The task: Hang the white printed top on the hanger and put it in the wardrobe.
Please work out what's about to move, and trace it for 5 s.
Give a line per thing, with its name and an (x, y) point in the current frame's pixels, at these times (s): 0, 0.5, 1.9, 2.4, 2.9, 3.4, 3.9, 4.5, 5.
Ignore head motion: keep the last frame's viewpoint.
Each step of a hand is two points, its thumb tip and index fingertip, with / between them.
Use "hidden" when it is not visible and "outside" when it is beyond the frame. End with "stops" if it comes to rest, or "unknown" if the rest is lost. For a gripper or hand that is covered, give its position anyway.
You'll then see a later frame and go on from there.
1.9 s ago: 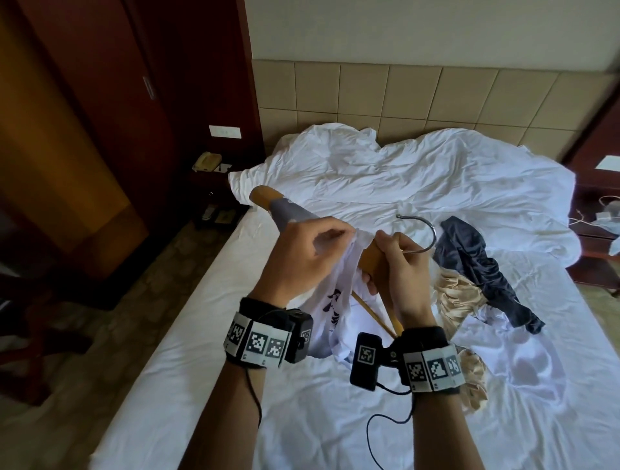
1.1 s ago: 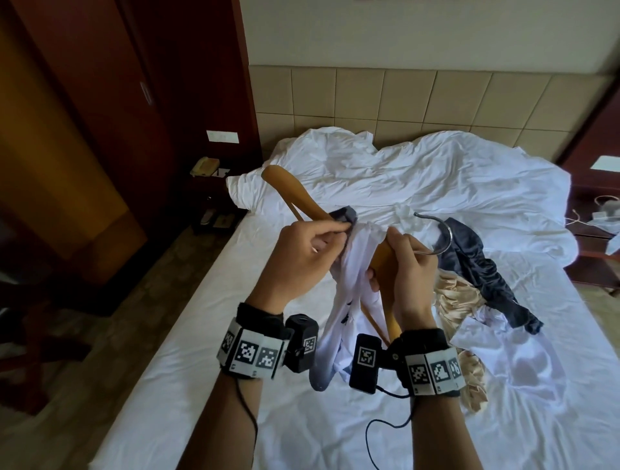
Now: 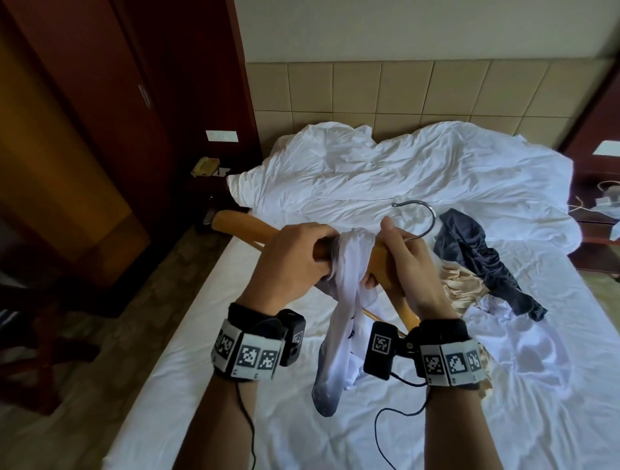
white printed T-shirt: (347, 300) (335, 302) (328, 248) (330, 267) (329, 279) (336, 269) (340, 289) (333, 285) (334, 296)
wooden hanger with metal hook: (380, 260) (355, 234) (330, 174) (347, 184) (347, 189) (322, 190) (298, 203) (295, 214) (300, 226)
left hand: (329, 261)/(340, 243) (312, 246)/(316, 232) (299, 205)/(296, 183) (310, 216)/(315, 187) (308, 217)/(313, 186) (292, 222)/(295, 196) (267, 244)/(273, 215) (262, 254)/(268, 223) (266, 266)/(275, 244)
right hand: (386, 219)/(371, 256) (377, 233)/(368, 262) (392, 229)/(384, 246) (346, 256)/(347, 276) (343, 260)/(345, 269) (384, 244)/(381, 244) (410, 257)/(418, 255) (423, 250)/(429, 261) (428, 266)/(437, 272)

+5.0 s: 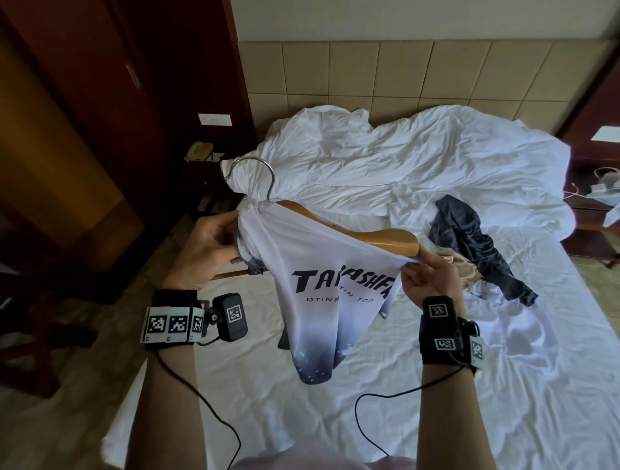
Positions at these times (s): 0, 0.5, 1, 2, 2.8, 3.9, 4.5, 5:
white printed T-shirt: (325, 281) (326, 291) (317, 303) (331, 287) (347, 279) (338, 252) (333, 273) (348, 281)
wooden hanger with metal hook: (291, 210) (294, 220) (300, 232) (334, 220) (351, 211) (322, 207) (318, 211) (368, 233)
left hand: (256, 251)/(264, 228) (256, 264)/(268, 243) (252, 263)/(267, 250) (295, 241)/(304, 227) (321, 249)/(337, 193) (305, 246)/(308, 213) (306, 250)/(312, 215) (333, 249)/(352, 207)
right hand: (419, 251)/(428, 256) (408, 267)/(418, 267) (393, 269)/(399, 284) (365, 222)/(356, 225) (351, 211)/(354, 215) (397, 214)/(395, 208) (356, 206)/(353, 197) (361, 200)/(382, 240)

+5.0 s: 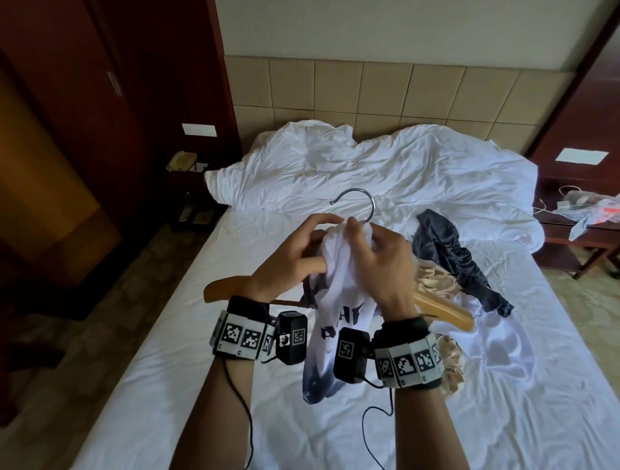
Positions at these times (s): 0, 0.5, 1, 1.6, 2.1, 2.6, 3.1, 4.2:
white printed T-shirt: (339, 300) (344, 298) (342, 298) (325, 318) (328, 315) (338, 319) (308, 303) (309, 316)
wooden hanger with metal hook: (358, 252) (412, 257) (398, 259) (378, 251) (382, 254) (374, 248) (296, 222) (303, 232)
left hand: (324, 268)/(342, 225) (264, 236)/(276, 227) (291, 233)/(282, 261) (268, 227)/(278, 236) (260, 229)/(269, 251) (348, 233)/(333, 261) (257, 202)/(262, 249) (287, 196)/(297, 217)
right hand: (352, 220)/(372, 259) (410, 223)/(414, 263) (398, 221)/(405, 264) (391, 221)/(399, 263) (402, 224)/(411, 265) (387, 219)/(391, 262) (367, 230)/(383, 264) (326, 226)/(344, 264)

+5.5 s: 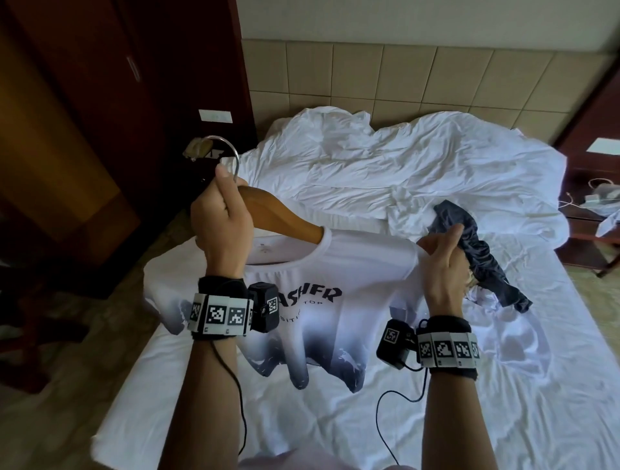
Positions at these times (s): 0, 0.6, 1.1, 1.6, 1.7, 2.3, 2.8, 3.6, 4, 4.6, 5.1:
white printed T-shirt: (310, 296) (316, 301) (338, 302) (348, 310) (345, 310) (298, 287) (255, 272) (46, 417) outside hidden hidden
wooden hanger with metal hook: (254, 205) (287, 216) (346, 245) (369, 240) (363, 240) (302, 184) (249, 166) outside outside hidden hidden
left hand: (219, 167)/(248, 187) (269, 179)/(283, 198) (343, 211)/(346, 238) (292, 241)/(284, 270) (277, 240)/(276, 265) (285, 197)/(275, 200) (253, 201)/(262, 220) outside/(21, 271) outside unknown
right hand: (459, 225)/(418, 258) (416, 211)/(399, 225) (349, 211)/(351, 252) (371, 215)/(389, 248) (365, 215)/(386, 249) (307, 165)/(311, 191) (256, 152)/(256, 168) outside outside unknown

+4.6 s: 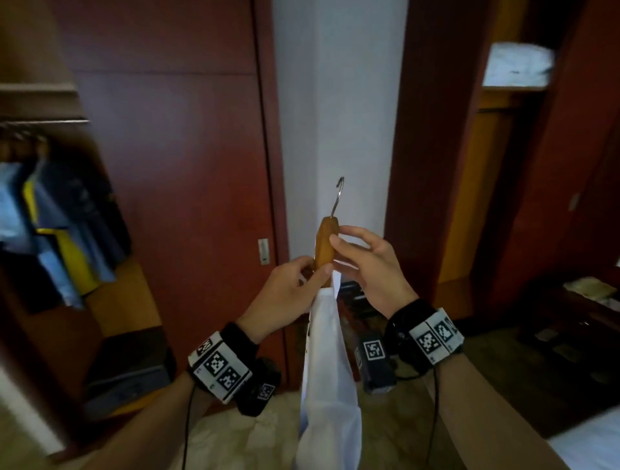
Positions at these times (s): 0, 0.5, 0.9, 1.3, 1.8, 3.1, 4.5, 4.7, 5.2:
white printed T-shirt: (329, 383) (214, 290) (156, 250) (92, 234) (67, 211) (66, 201) (69, 194) stops
wooden hanger with metal hook: (326, 242) (199, 206) (126, 181) (66, 168) (55, 152) (59, 143) stops
dark red sliding wardrobe door: (189, 204) (189, 204) (189, 204) (189, 204) (189, 204) (189, 204) (189, 204) (189, 204) (147, 174)
left hand: (326, 264)/(324, 275) (201, 217)/(200, 225) (131, 188)/(129, 197) (66, 173)/(66, 183) (57, 164)/(59, 166) (51, 166)/(40, 170) (81, 179)/(80, 172) (111, 194)/(118, 180) (125, 193)/(127, 188)
right hand: (328, 238)/(330, 229) (199, 201)/(202, 195) (126, 177)/(129, 175) (67, 162)/(72, 163) (56, 151)/(60, 145) (58, 141)/(63, 135) (90, 145)/(82, 142) (101, 163)/(98, 152) (118, 169)/(125, 152)

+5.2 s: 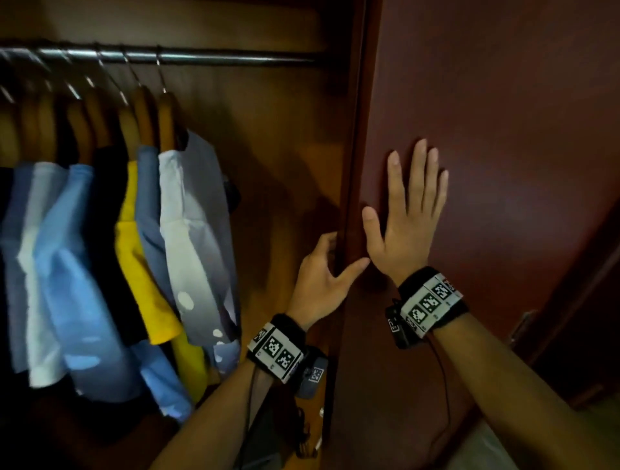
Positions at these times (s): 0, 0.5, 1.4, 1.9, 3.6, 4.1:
dark red sliding wardrobe door: (475, 223) (461, 221) (339, 227) (331, 231) (237, 272) (198, 273)
left hand: (364, 257)/(346, 234) (344, 263)/(328, 237) (181, 291)/(172, 269) (304, 310)/(308, 274) unknown
right hand: (369, 199)/(400, 154) (359, 201)/(379, 157) (204, 255)/(161, 202) (371, 237)/(383, 195) (394, 214)/(391, 225) (359, 218)/(354, 225)

